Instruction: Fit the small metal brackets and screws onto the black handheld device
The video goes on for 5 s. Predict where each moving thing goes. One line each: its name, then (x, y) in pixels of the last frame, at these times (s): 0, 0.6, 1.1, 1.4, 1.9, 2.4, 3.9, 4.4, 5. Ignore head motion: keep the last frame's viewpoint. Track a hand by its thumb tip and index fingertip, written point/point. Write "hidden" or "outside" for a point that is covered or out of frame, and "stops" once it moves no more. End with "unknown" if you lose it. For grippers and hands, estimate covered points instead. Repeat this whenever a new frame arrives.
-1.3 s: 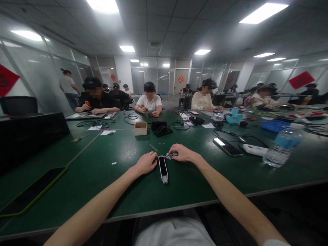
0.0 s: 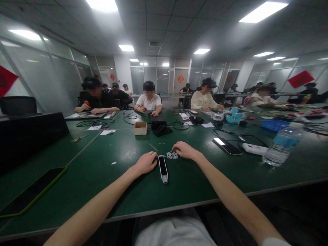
right hand: (177, 150)/(173, 152) (176, 149)/(172, 150) (176, 153)/(175, 153) (177, 154)/(176, 155) (178, 153)/(177, 154) (177, 151)/(177, 153) (168, 156)/(169, 157) stops

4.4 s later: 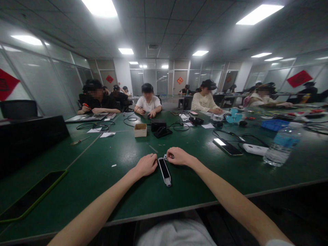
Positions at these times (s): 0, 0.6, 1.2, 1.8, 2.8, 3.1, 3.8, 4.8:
right hand: (169, 159)/(169, 159) (168, 159)/(167, 158) (166, 159)/(165, 159) (178, 146)/(177, 146) (180, 157)/(183, 157) (181, 156)/(183, 156) (182, 154)/(184, 154) (179, 154)/(183, 158)

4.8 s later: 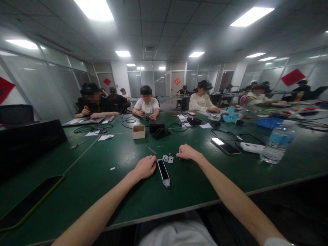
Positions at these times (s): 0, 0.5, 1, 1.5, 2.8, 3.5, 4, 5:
left hand: (155, 164)/(156, 164) (156, 162)/(157, 157) (158, 161)/(159, 158) (157, 160)/(158, 158) (154, 162)/(154, 163) (153, 161)/(155, 162) stops
right hand: (178, 155)/(182, 158) (170, 155)/(168, 153) (162, 158)/(159, 157) (160, 158)/(157, 155) (166, 159)/(165, 159) stops

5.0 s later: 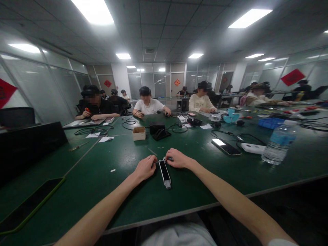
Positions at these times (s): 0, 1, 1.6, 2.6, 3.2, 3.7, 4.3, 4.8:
right hand: (167, 161)/(166, 162) (183, 158)/(181, 158) (182, 160)/(179, 159) (180, 161)/(178, 160) (176, 156)/(175, 157) (163, 163)/(161, 161) (162, 161)/(160, 160) (160, 161)/(160, 160)

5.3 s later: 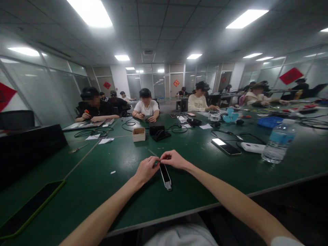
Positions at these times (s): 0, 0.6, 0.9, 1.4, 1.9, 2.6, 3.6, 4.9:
right hand: (161, 162)/(160, 161) (161, 163)/(160, 161) (161, 163)/(161, 162) (165, 160)/(163, 160) (171, 161)/(169, 161) stops

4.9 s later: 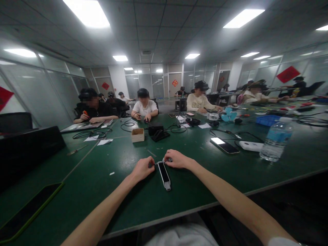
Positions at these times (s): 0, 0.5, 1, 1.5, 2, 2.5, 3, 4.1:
right hand: (166, 163)/(165, 162) (166, 163)/(165, 163) (166, 163)/(165, 163) (166, 162)/(166, 162) (174, 153)/(174, 153) (179, 156)/(177, 156) (177, 158)/(176, 158) (159, 161)/(158, 161)

